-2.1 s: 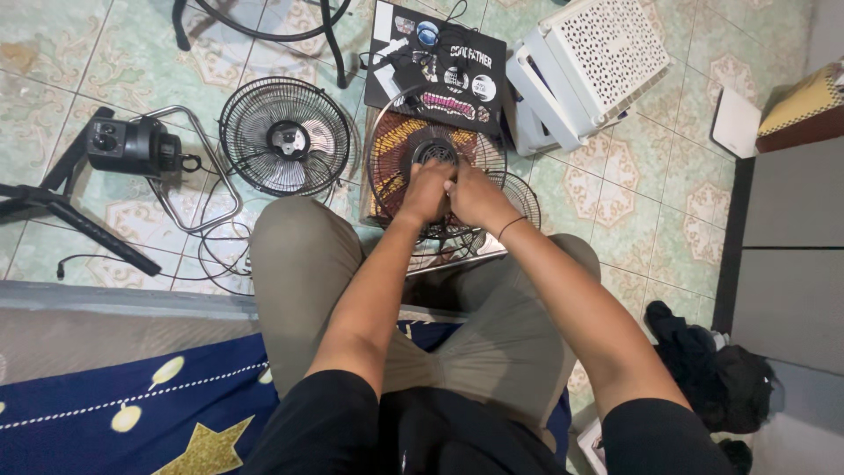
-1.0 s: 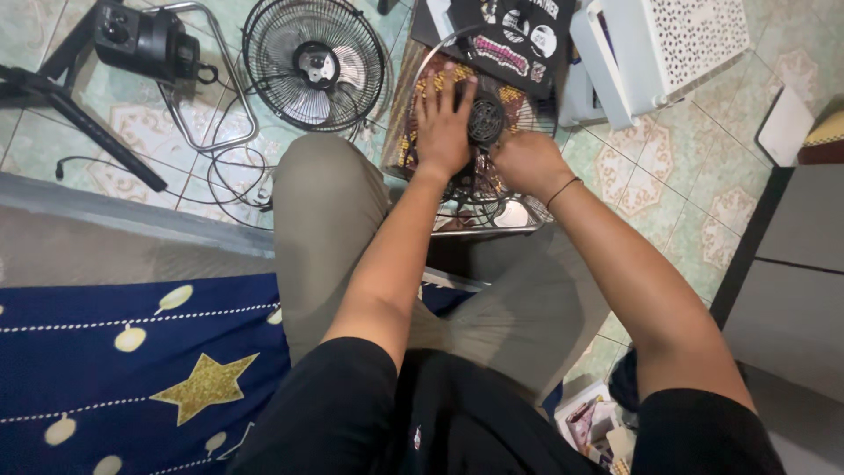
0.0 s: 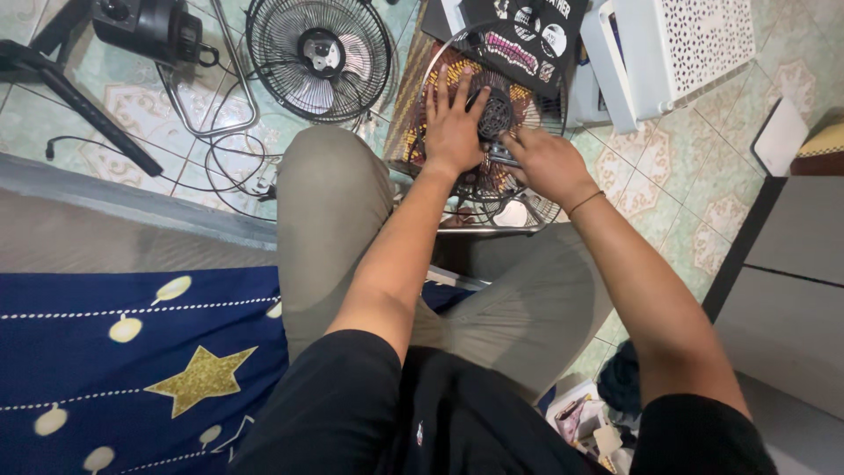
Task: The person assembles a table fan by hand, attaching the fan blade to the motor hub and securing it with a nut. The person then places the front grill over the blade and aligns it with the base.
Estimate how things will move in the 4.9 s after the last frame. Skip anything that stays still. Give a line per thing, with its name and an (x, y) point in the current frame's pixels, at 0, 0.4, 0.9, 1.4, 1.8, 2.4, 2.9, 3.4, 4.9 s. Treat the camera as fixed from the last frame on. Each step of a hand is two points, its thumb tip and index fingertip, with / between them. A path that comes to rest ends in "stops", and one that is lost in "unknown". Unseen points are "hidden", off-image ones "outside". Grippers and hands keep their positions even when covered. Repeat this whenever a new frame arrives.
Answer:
black and silver folding multi-tool: (505, 156) (509, 145) (508, 155) (508, 164) (515, 154) (527, 138) (538, 164) (535, 164) (512, 156)
left hand: (479, 151)/(487, 87) (484, 150)/(489, 87) (480, 137)/(494, 86) (482, 152)/(493, 88) (478, 141)/(494, 84) (479, 148)/(492, 82) (536, 137)/(532, 130) (520, 150)/(505, 156) (468, 142)/(487, 104)
right hand: (508, 174)/(506, 138) (491, 150)/(518, 157) (499, 165)/(507, 156) (503, 186)/(516, 148) (505, 158)/(515, 152) (532, 125)/(518, 133) (535, 164)/(523, 152) (525, 171)/(523, 160) (503, 168)/(514, 137)

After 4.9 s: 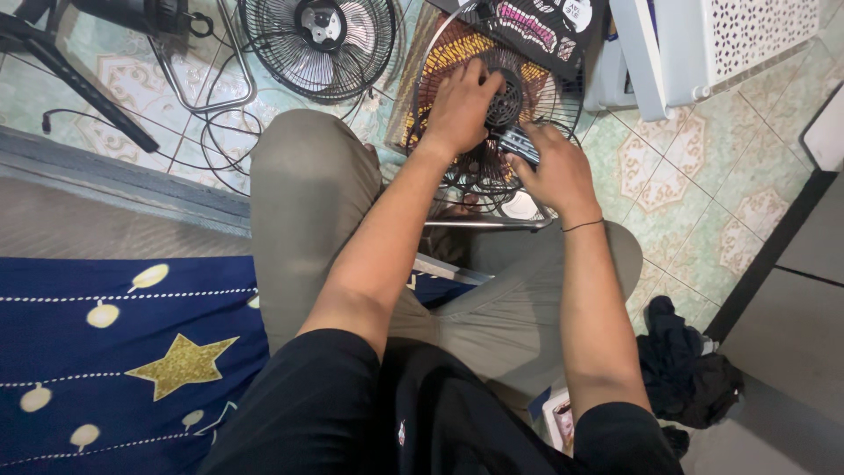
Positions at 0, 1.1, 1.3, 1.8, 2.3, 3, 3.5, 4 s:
black table fan with rear grill and chrome stand: (500, 99) (501, 102) (504, 100) (500, 100) (499, 106) (499, 96) (501, 81) (501, 81)
black and silver folding multi-tool: (521, 146) (518, 126) hidden hidden hidden (530, 150) (566, 162) (578, 149)
left hand: (477, 128)/(499, 87) (478, 128)/(500, 87) (478, 123)/(501, 88) (473, 119)/(498, 85) (476, 130)/(501, 86) (500, 126)/(529, 95) (542, 167)/(559, 144) (553, 144)/(534, 119)
right hand: (510, 159)/(526, 125) (509, 159)/(513, 122) (500, 132)/(525, 140) (503, 146)/(511, 141) (510, 168)/(519, 125) (520, 157)/(516, 151) (557, 183)/(549, 156) (567, 155)/(567, 142)

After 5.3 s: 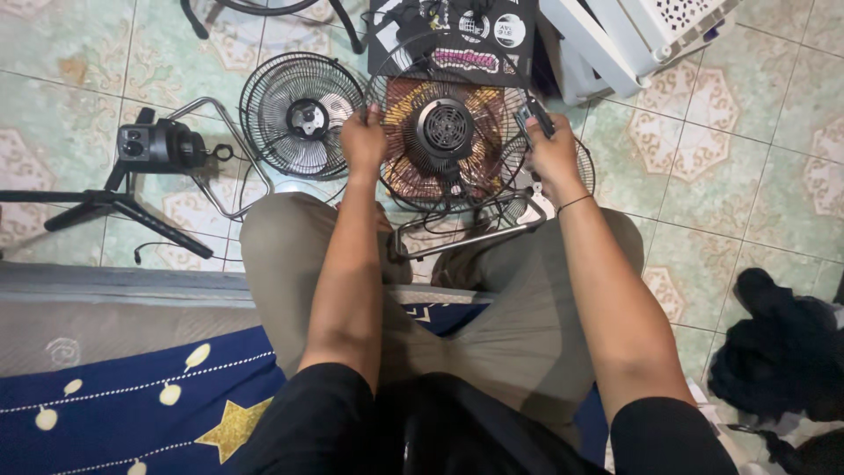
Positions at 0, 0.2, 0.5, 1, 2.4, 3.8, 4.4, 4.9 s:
black table fan with rear grill and chrome stand: (446, 129) (447, 131) (445, 125) (443, 124) (448, 123) (452, 117) (451, 113) (445, 123)
black and silver folding multi-tool: (538, 119) (541, 107) (539, 97) (498, 149) (475, 147) hidden (476, 148) (528, 133)
left hand: (374, 106)/(375, 117) (374, 115)/(374, 127) (376, 120)/(364, 117) (450, 157)/(446, 101) (461, 152)/(438, 97) (454, 141)/(441, 92) (456, 144)/(440, 89) (472, 134)/(468, 82)
right hand: (531, 120)/(539, 119) (533, 110)/(543, 106) (531, 107)/(544, 91) (494, 167)/(493, 134) (474, 161)/(467, 136) (463, 125)/(468, 120) (476, 162)/(482, 142) (524, 128)/(521, 130)

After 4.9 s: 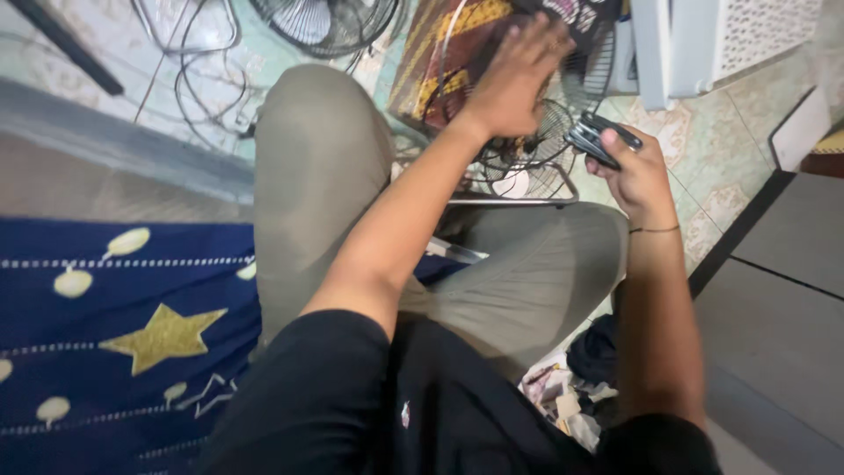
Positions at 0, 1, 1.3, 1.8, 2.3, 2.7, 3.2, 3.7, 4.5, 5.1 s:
black table fan with rear grill and chrome stand: (521, 82) (539, 82) (539, 82) (539, 82) (539, 82) (539, 82) (539, 82) (539, 82) (533, 92) (533, 88)
black and silver folding multi-tool: (601, 140) (610, 168) (603, 171) (606, 165) (612, 165) (611, 163) (613, 150) (581, 155) (546, 135) (550, 127)
left hand: (535, 107)/(565, 49) (590, 149)/(588, 137) (583, 147)/(584, 144) (584, 140)/(578, 133) (588, 130)/(589, 129) (589, 128)/(593, 126) (596, 124)/(594, 122) (583, 129)/(589, 120) (507, 124)/(535, 82) (509, 124)/(535, 60)
right hand: (606, 134)/(591, 131) (593, 180)/(600, 153) (596, 173)/(594, 157) (606, 161)/(593, 155) (625, 163)/(605, 152) (622, 164)/(603, 151) (611, 146)/(603, 140) (587, 138)/(583, 124) (534, 146)/(539, 124) (531, 149)/(533, 127)

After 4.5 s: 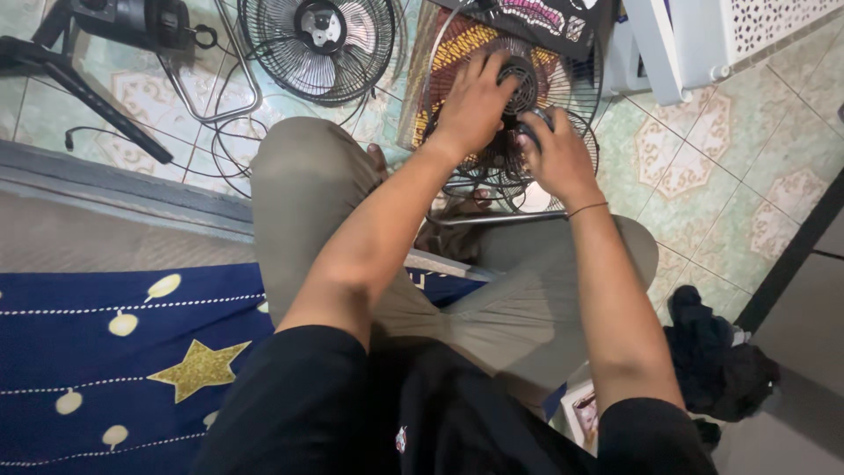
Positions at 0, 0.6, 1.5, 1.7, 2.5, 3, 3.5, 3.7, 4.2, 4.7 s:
black and silver folding multi-tool: (533, 128) (535, 119) (533, 135) (531, 131) (532, 129) (526, 108) (523, 127) (525, 124) (524, 128) (537, 135)
left hand: (494, 124)/(513, 78) (498, 124)/(511, 58) stops
right hand: (522, 141)/(524, 118) (520, 144)/(518, 122) (525, 154)/(530, 118) (526, 150)/(525, 118) (522, 146)/(519, 121) (531, 148)/(516, 126) (512, 142)/(515, 117) (513, 146)/(516, 119) (512, 118)/(534, 113) (531, 151)/(530, 121)

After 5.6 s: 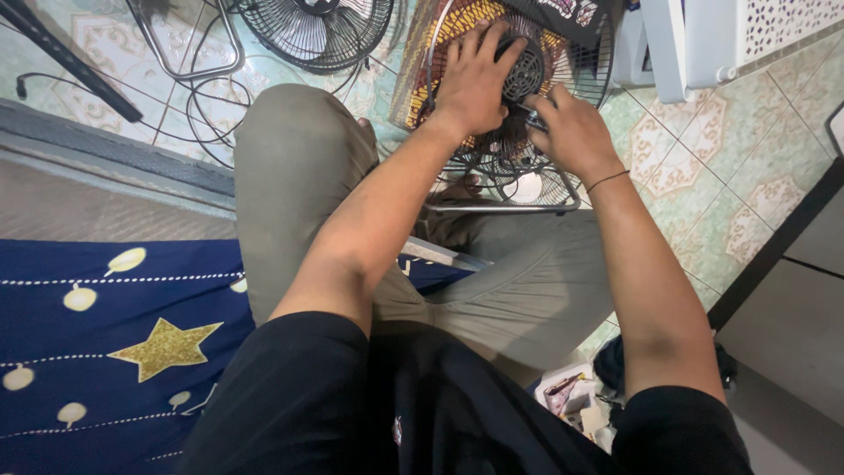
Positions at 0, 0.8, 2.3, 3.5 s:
black table fan with rear grill and chrome stand: (521, 74) (523, 73) (527, 87) (506, 95)
black and silver folding multi-tool: (537, 119) (532, 119) (550, 136) (555, 64)
left hand: (498, 112)/(520, 39) (499, 114)/(523, 40) (518, 58)/(526, 16) (473, 8)/(472, 4)
right hand: (531, 136)/(529, 104) (526, 134)/(530, 104) (536, 146)/(550, 113) (550, 85)/(549, 38)

